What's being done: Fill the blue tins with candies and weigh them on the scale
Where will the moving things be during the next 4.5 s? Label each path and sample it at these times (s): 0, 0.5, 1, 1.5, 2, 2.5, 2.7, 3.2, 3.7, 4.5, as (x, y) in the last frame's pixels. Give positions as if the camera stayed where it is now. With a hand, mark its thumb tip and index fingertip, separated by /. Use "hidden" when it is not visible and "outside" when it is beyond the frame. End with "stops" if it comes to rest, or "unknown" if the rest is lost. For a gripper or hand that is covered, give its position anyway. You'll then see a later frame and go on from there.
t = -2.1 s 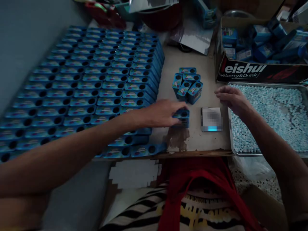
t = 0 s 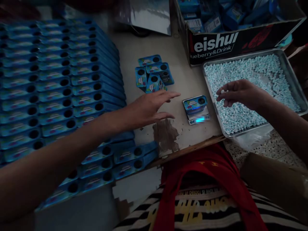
blue candy tin: (195, 105) (196, 104) (176, 112) (138, 131) (131, 138) (127, 142) stops
blue candy tin: (155, 84) (155, 84) (155, 84) (158, 87) (189, 102) (194, 104) stops
left hand: (173, 112)/(180, 95) (199, 116)/(196, 98) (178, 116)/(181, 107) (136, 135)/(148, 122) (132, 139)/(146, 128) (120, 137)/(132, 124) (131, 144)/(138, 127) (136, 136)/(140, 121) (193, 116)/(190, 91) (186, 110)/(184, 94)
right hand: (215, 97)/(219, 94) (206, 99)/(209, 97) (196, 87)/(199, 85) (163, 82)/(164, 82) (196, 99)/(196, 99) (220, 93)/(220, 90) (239, 99)/(238, 89) (223, 91)/(226, 93) (205, 95)/(206, 94) (192, 101)/(192, 100)

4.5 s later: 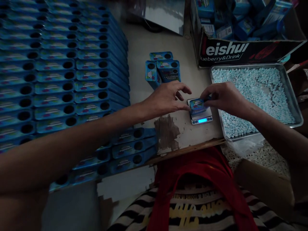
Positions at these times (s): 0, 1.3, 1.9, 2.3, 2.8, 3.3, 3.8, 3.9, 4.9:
handful of pale blue candies: hidden (236, 96) (214, 98) (236, 92) (231, 100) (215, 94) (215, 93) hidden hidden
left hand: (193, 110)/(191, 94) (186, 112)/(186, 96) (174, 113)/(175, 97) (174, 110)/(174, 97) (192, 113)/(191, 93) (203, 111)/(198, 94) (193, 113)/(192, 94) stops
right hand: (200, 102)/(200, 101) (228, 98)/(231, 99) (199, 105)/(203, 103) (231, 84)/(234, 86) (225, 94)/(228, 95) (205, 100)/(207, 99) (205, 100)/(206, 97) (206, 97)/(206, 97) (203, 96)/(204, 98)

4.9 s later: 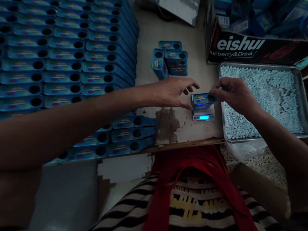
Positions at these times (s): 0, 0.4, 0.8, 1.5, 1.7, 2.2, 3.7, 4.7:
blue candy tin: (204, 101) (205, 99) (147, 99) (145, 114) hidden hidden (135, 111) (135, 111)
blue candy tin: (159, 63) (159, 63) (159, 63) (184, 89) (205, 101) (202, 100) stops
left hand: (195, 108)/(199, 88) (206, 110)/(209, 96) (150, 104)/(159, 95) (154, 125)/(159, 103) (161, 126)/(168, 104) (173, 126)/(183, 107) (188, 105)/(190, 92) (192, 102)/(191, 89)
right hand: (208, 92)/(209, 95) (208, 83)/(210, 93) (176, 65)/(172, 65) (194, 86)/(195, 91) (214, 102)/(214, 105) (250, 91)/(252, 99) (210, 96)/(205, 98) (237, 114)/(235, 111)

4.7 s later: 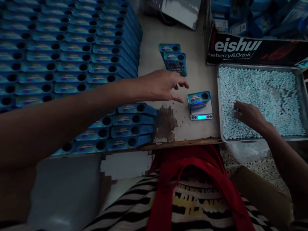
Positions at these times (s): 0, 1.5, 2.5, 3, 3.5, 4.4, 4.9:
left hand: (188, 101)/(188, 89) (175, 100)/(177, 90) (190, 101)/(187, 84) (201, 112)/(198, 90) (177, 110)/(172, 102) (197, 112)/(196, 91) (187, 108)/(187, 91)
right hand: (235, 115)/(233, 111) (225, 91)/(222, 94) (229, 108)/(228, 105) (227, 90)/(234, 96) (210, 95)/(209, 97) (218, 86)/(225, 88) (205, 98)/(200, 93)

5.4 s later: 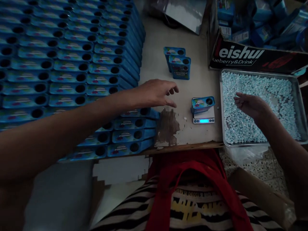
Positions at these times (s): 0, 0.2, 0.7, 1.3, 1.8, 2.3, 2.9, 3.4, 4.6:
blue candy tin: (203, 104) (203, 104) (202, 105) (174, 84) (143, 102) stops
blue candy tin: (180, 67) (180, 67) (180, 67) (180, 67) (181, 67) (181, 68) (206, 107) stops
left hand: (179, 108)/(179, 93) (180, 113)/(183, 95) (202, 114)/(198, 96) (179, 88)/(179, 79) (145, 101)/(151, 100) (147, 96)/(147, 96) (178, 82)/(182, 81) (246, 91)/(254, 82) (202, 106)/(200, 107)
right hand: (234, 95)/(238, 93) (231, 98)/(232, 96) (221, 88)/(222, 90) (228, 69)/(230, 74) (189, 63)/(189, 65) (190, 68)/(189, 66) (216, 106)/(214, 104) (240, 103)/(237, 105) (237, 101)/(236, 96)

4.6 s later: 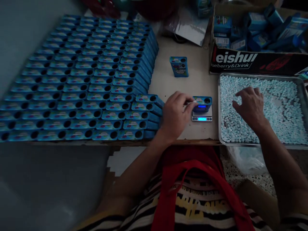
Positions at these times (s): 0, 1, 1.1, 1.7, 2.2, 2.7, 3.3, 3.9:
left hand: (195, 102)/(193, 104) (185, 110)/(183, 102) (187, 112)/(186, 104) (182, 108)/(182, 102) (184, 113)/(183, 103) (182, 110)/(182, 103) (196, 101)/(196, 98) (206, 97)/(206, 96)
right hand: (233, 101)/(232, 97) (229, 112)/(231, 110) (224, 109)/(226, 106) (209, 101)/(204, 100) (210, 99)/(203, 102) (232, 118)/(229, 112) (234, 113)/(236, 114) (219, 97)/(220, 98)

